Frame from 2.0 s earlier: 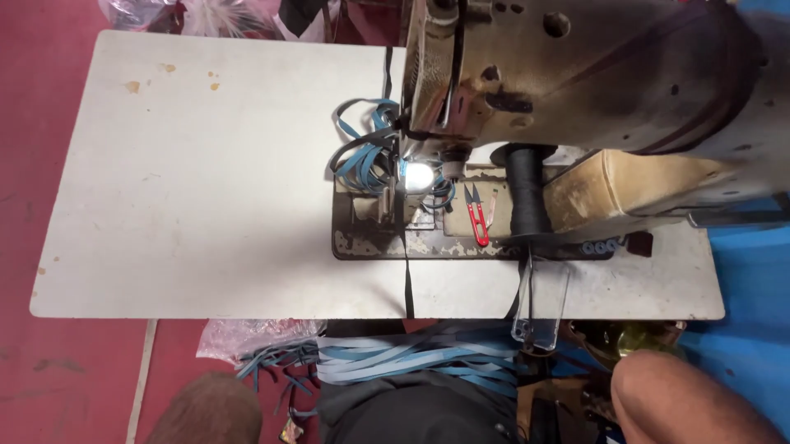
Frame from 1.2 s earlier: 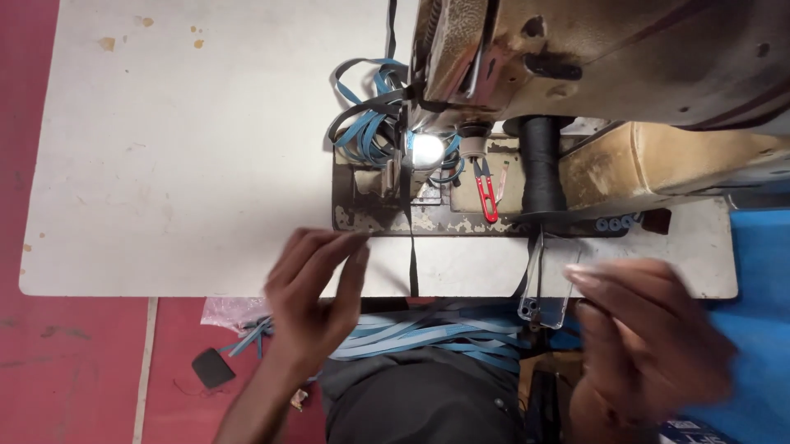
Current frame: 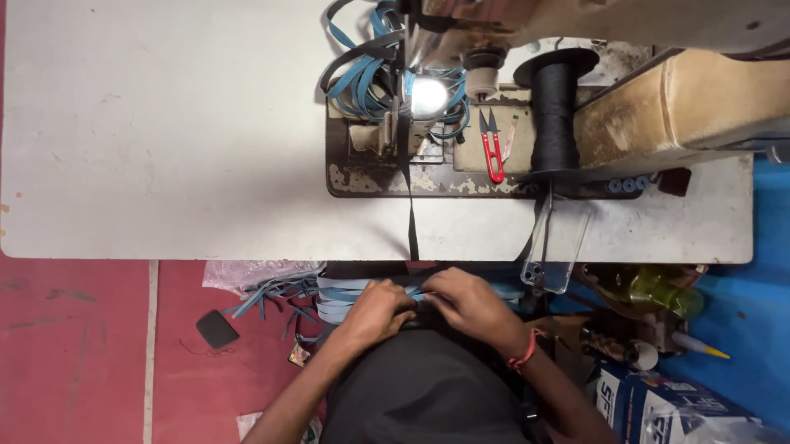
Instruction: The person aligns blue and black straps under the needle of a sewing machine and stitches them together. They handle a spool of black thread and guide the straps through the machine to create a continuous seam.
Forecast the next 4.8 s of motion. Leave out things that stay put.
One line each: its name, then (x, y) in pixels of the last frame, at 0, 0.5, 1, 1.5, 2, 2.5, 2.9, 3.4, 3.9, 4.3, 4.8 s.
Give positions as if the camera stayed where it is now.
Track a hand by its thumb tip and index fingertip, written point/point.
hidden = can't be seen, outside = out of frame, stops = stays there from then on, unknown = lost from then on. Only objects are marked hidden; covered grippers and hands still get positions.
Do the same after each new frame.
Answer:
light blue strap: hidden hidden (446, 310) (459, 290) (438, 242) (377, 231) (312, 233) (220, 278) (368, 254) (355, 220) (353, 176)
left hand: (413, 319)/(413, 308) (423, 316)/(420, 306) (436, 314)/(440, 304) (412, 305)/(416, 304) (363, 285)/(382, 281) (340, 261)/(364, 265) (304, 258)/(325, 252) (191, 258)/(211, 240) (354, 232)/(376, 220) (309, 130)/(342, 117) (328, 137)/(349, 115)
right hand: (429, 297)/(429, 287) (451, 317)/(450, 314) (458, 320)/(463, 309) (499, 271)/(506, 261) (486, 249)/(498, 230) (375, 318)/(365, 305) (376, 314)/(369, 300) (487, 319)/(489, 320) (382, 297)/(378, 273) (409, 306)/(405, 302) (418, 224)/(409, 206)

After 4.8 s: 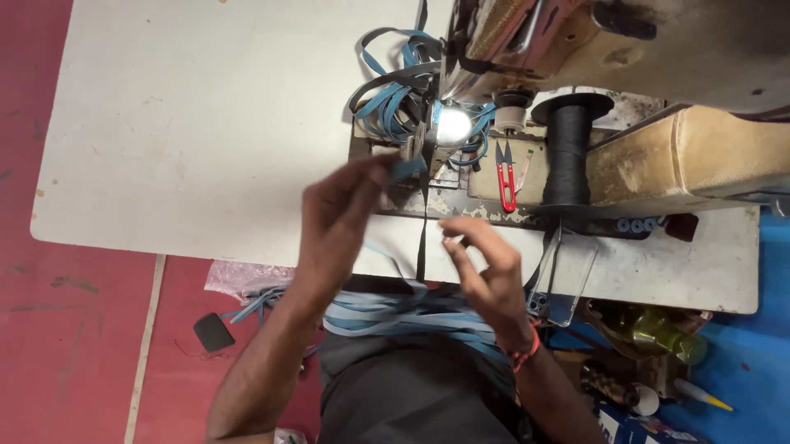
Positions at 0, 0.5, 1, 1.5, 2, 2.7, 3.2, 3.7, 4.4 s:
light blue strap: (389, 203) (434, 179) (437, 167) (438, 157) stops
black strap: (422, 247) (422, 247) (405, 238) (406, 242) (427, 194) (425, 203) (403, 250) (405, 253) (409, 258)
left hand: (370, 167)/(390, 148) (422, 177)/(424, 165) (422, 151)/(430, 173) (425, 143)/(428, 163) (426, 153)/(421, 137) (423, 168)/(421, 142) stops
right hand: (441, 251)/(434, 234) (431, 177)/(422, 177) (429, 177)/(417, 178) (431, 176)/(418, 177) (433, 166)/(421, 160) (426, 169)/(417, 160) stops

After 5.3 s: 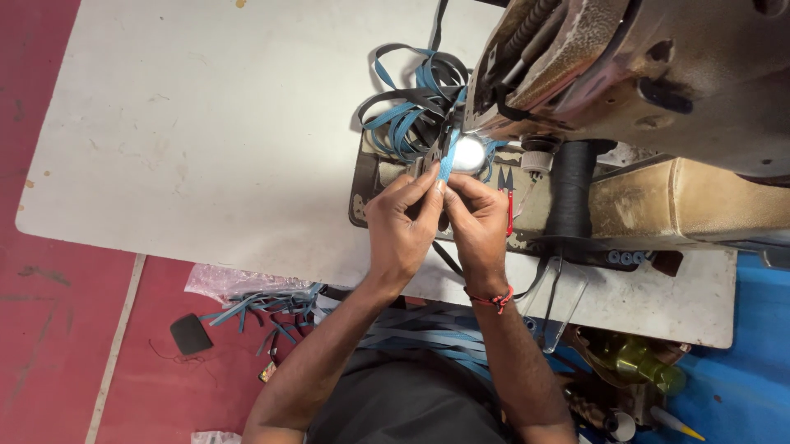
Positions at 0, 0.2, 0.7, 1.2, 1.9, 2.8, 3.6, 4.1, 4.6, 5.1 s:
black spool of strap on a metal rod: (570, 189) (570, 189) (582, 187) (584, 187) (612, 209) (521, 258) (543, 326) (515, 264) (503, 245) (513, 263)
light blue strap: (447, 163) (451, 163) (431, 340) stops
black strap: (444, 257) (450, 255) (489, 261) (472, 252) (470, 252) (471, 240) (504, 353) (453, 328) (493, 315) (508, 380)
left hand: (438, 187)/(438, 160) (439, 186)/(438, 160) (440, 237)/(447, 217) (550, 299)/(546, 294) (555, 304)/(551, 293) (452, 335)/(464, 315) (367, 364)/(391, 351) (351, 309)/(329, 302) (326, 293)/(283, 264) (348, 299)/(319, 275)
right hand: (440, 186)/(431, 176) (444, 187)/(434, 176) (588, 233)/(609, 214) (591, 262)/(603, 256) (548, 297)/(545, 288) (456, 353)/(464, 324) (499, 382)/(516, 335) (452, 344)/(447, 332) (520, 325)/(518, 303) (516, 387)/(516, 322)

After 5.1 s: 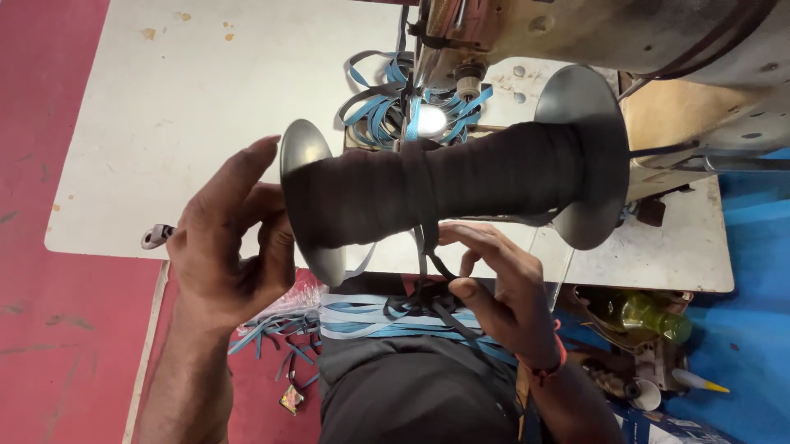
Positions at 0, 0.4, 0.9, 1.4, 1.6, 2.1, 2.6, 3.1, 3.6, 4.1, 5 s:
black spool of strap on a metal rod: (444, 183) (445, 180) (405, 151) (402, 166) (398, 173) (375, 164) (380, 166) (378, 177) (379, 176) (388, 177) (450, 208)
black strap: (437, 264) (423, 245) (448, 234) (494, 250) (497, 249) (446, 231) (471, 238) (457, 240) (455, 237) (433, 252) (399, 264)
left hand: (290, 202)/(246, 150) (288, 205)/(235, 160) (234, 194)/(149, 148) (228, 202)/(149, 153) (230, 206)/(151, 162) (212, 206)/(121, 168) (214, 208)/(128, 160) (212, 212)/(132, 167) (216, 212)/(146, 164) (216, 205)/(154, 161) (307, 210)/(283, 160)
right hand: (450, 275)/(447, 224) (419, 259)/(412, 253) (454, 278)/(449, 266) (530, 247)/(536, 231) (517, 251)/(528, 207) (430, 261)/(429, 259) (483, 246)/(476, 225) (464, 245)/(447, 216) (469, 243)/(451, 223) (424, 275)/(419, 276) (416, 279)/(418, 231)

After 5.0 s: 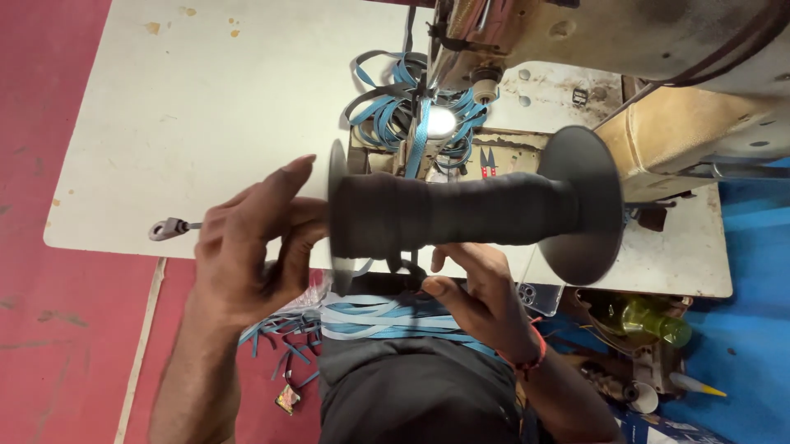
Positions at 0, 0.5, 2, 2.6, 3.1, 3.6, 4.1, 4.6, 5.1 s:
black spool of strap on a metal rod: (459, 211) (479, 214) (484, 190) (505, 202) (489, 189) (462, 175) (512, 198) (525, 211) (525, 211)
black strap: (407, 266) (391, 272) (394, 249) (391, 265) (402, 259) (383, 262) (403, 263) (409, 259) (413, 261)
left hand: (319, 212)/(299, 162) (342, 214)/(321, 166) (318, 192)/(288, 138) (338, 202)/(312, 152) (325, 189)/(298, 138) (278, 179)/(233, 125) (345, 200)/(333, 148) (341, 221)/(385, 165) (339, 217)/(376, 160)
right hand: (425, 281)/(427, 233) (395, 292)/(399, 259) (440, 276)/(437, 241) (383, 286)/(389, 236) (413, 281)/(416, 274) (467, 273)/(468, 263) (422, 279)/(430, 226) (417, 247)/(412, 237) (429, 261)/(426, 255)

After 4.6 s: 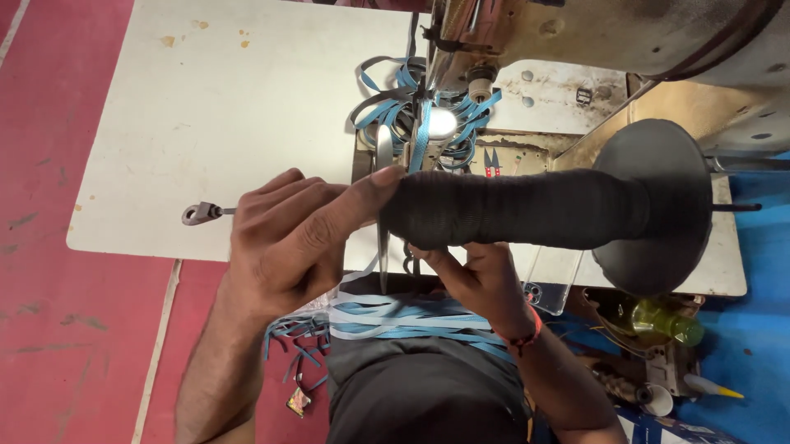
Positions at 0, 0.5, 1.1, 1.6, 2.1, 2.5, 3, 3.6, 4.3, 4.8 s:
black spool of strap on a metal rod: (521, 208) (521, 209) (514, 192) (484, 165) (487, 190) (493, 199) (510, 203) (447, 157) (479, 198) (482, 201)
black strap: (411, 259) (416, 262) (444, 254) (464, 256) (460, 256) (426, 262) (407, 260) (413, 253) (504, 261) (446, 262)
left hand: (343, 221)/(383, 165) (341, 217)/(374, 160) (346, 204)/(374, 151) (316, 192)/(330, 146) (327, 199)/(333, 158) (336, 205)/(346, 163) (355, 208)/(362, 162) (282, 179)/(266, 120) (315, 199)/(325, 157) (320, 199)/(328, 159)
right hand: (419, 248)/(414, 237) (432, 262)/(429, 256) (441, 274)/(453, 227) (447, 303)/(441, 301) (526, 250)/(509, 219) (449, 271)/(446, 213) (404, 271)/(398, 245) (462, 303)/(456, 290) (530, 282)/(524, 231) (509, 276)/(492, 220)

